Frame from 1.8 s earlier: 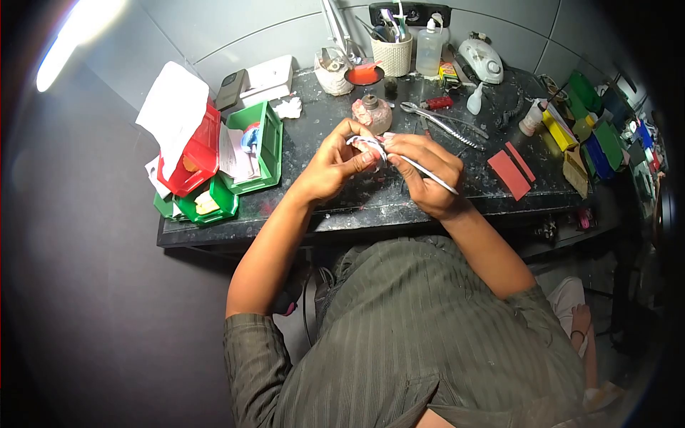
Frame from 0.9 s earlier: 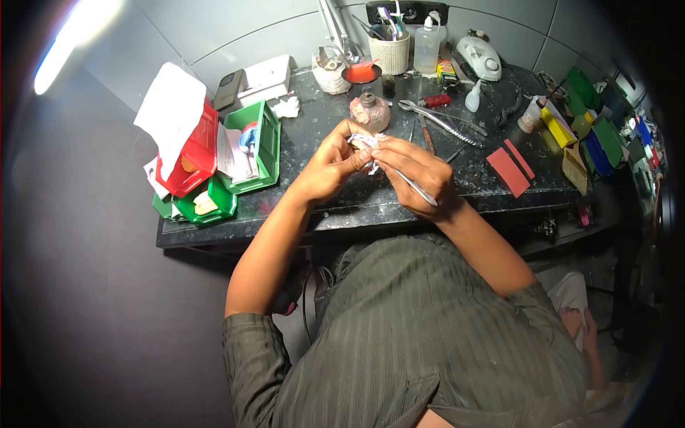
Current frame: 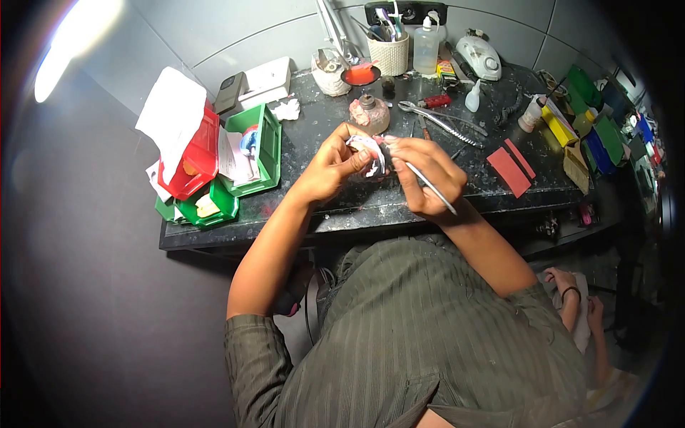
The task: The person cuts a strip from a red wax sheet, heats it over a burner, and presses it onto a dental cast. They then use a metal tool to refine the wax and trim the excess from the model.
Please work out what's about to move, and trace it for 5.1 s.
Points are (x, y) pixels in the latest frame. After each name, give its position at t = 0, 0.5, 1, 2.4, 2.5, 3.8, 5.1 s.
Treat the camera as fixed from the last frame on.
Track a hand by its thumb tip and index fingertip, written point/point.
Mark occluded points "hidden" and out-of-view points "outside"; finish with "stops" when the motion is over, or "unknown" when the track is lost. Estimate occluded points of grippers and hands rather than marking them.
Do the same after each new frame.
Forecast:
white dental cast with pink wax: (367, 150) (365, 149) (367, 143) (360, 149) (360, 149) (355, 158) (359, 158)
slim silver wax carver: (424, 180) (420, 165) (409, 177) (419, 175) (419, 174) (407, 189) (440, 158)
left hand: (369, 152)/(369, 142) (340, 130)/(369, 128) (345, 130)/(370, 126) (375, 166)/(368, 131) (374, 166)/(368, 131) (370, 157)/(344, 146) (384, 164)/(348, 143)
right hand: (402, 159)/(399, 148) (398, 150)/(398, 138) (383, 160)/(382, 154) (388, 167)/(390, 155) (388, 167)/(390, 156) (377, 177)/(375, 163) (413, 148)/(407, 138)

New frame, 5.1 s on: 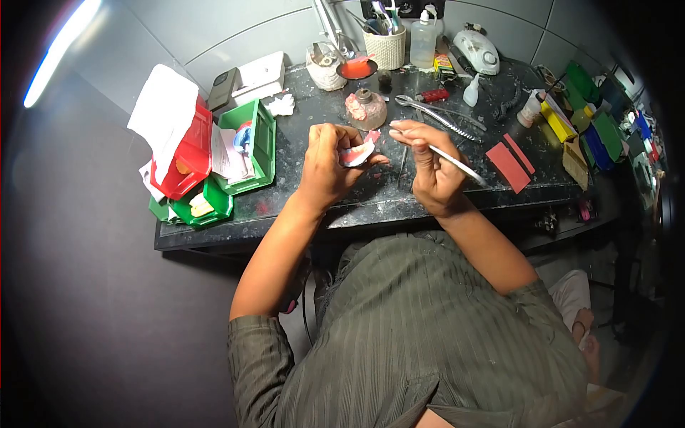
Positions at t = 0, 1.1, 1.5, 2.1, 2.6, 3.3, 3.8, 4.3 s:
white dental cast with pink wax: (356, 154) (357, 154) (356, 154) (356, 155) (361, 159) (323, 137) (338, 143) (336, 137)
slim silver wax carver: (441, 154) (405, 184) (407, 182) (407, 178) (433, 146) (361, 169) stops
wooden-handled wax knife: (426, 133) (426, 133) (426, 133) (426, 133) (426, 133) (426, 133) (427, 142) (436, 84)
left hand: (381, 159)/(345, 139) (355, 150)/(350, 144) (359, 154)/(346, 141) (361, 158)/(347, 141) (383, 169)/(354, 148) (352, 132)/(316, 132) (354, 141)/(325, 120) (363, 142)/(325, 123)
right hand: (412, 143)/(406, 133) (376, 169)/(377, 159) (380, 166)/(379, 159) (389, 165)/(379, 154) (403, 136)/(400, 133) (407, 128)/(422, 141) (417, 149)/(432, 142) (431, 95)/(432, 93)

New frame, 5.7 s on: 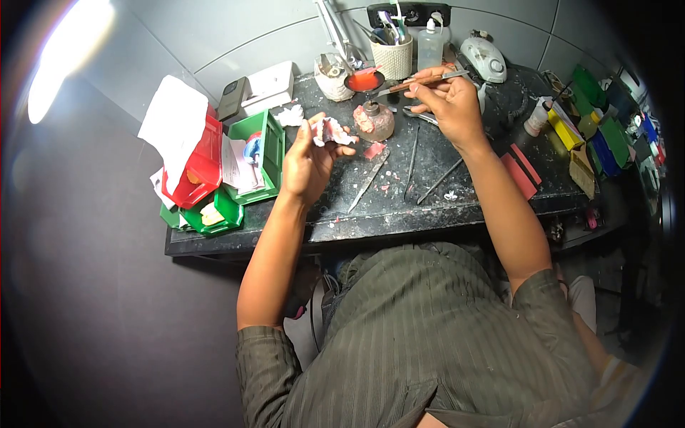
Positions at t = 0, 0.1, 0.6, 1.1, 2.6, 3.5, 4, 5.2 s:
white dental cast with pink wax: (331, 132) (331, 130) (342, 133) (341, 136) (332, 145) (325, 157) (329, 160) (329, 152)
wooden-handled wax knife: (421, 83) (419, 82) (411, 93) (404, 101) (423, 78) (418, 86) (383, 119) (399, 140)
steel pliers: (426, 118) (426, 118) (426, 118) (426, 118) (426, 118) (426, 118) (426, 118) (442, 126)
left hand: (299, 121)/(332, 116) (318, 126)/(328, 111) (361, 149)/(335, 116) (358, 150)/(332, 116) (302, 118)/(347, 130) (318, 139)/(334, 141) (309, 125)/(336, 144) (310, 121)/(336, 137)

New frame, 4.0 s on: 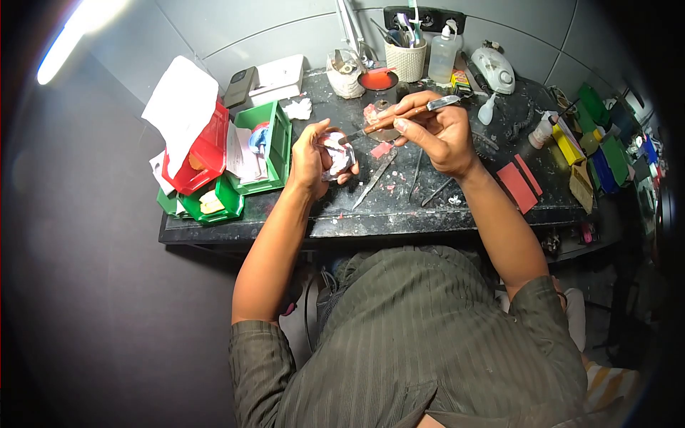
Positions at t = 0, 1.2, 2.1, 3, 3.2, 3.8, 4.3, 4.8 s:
wooden-handled wax knife: (398, 118) (412, 140) stops
steel pliers: (482, 139) (450, 131) (381, 155) stops
left hand: (320, 118)/(346, 139) (322, 114)/(346, 132) (309, 117)/(331, 126) (307, 114)/(340, 138) (312, 113)/(344, 141) (319, 114)/(348, 145) (318, 116)/(347, 151) (320, 116)/(358, 157)
right hand: (404, 122)/(397, 111) (474, 157)/(480, 135) (405, 186)/(392, 140) (404, 186)/(397, 142) (410, 189)/(401, 141) (410, 187)/(399, 147) (411, 184)/(395, 139) (413, 183)/(394, 143)

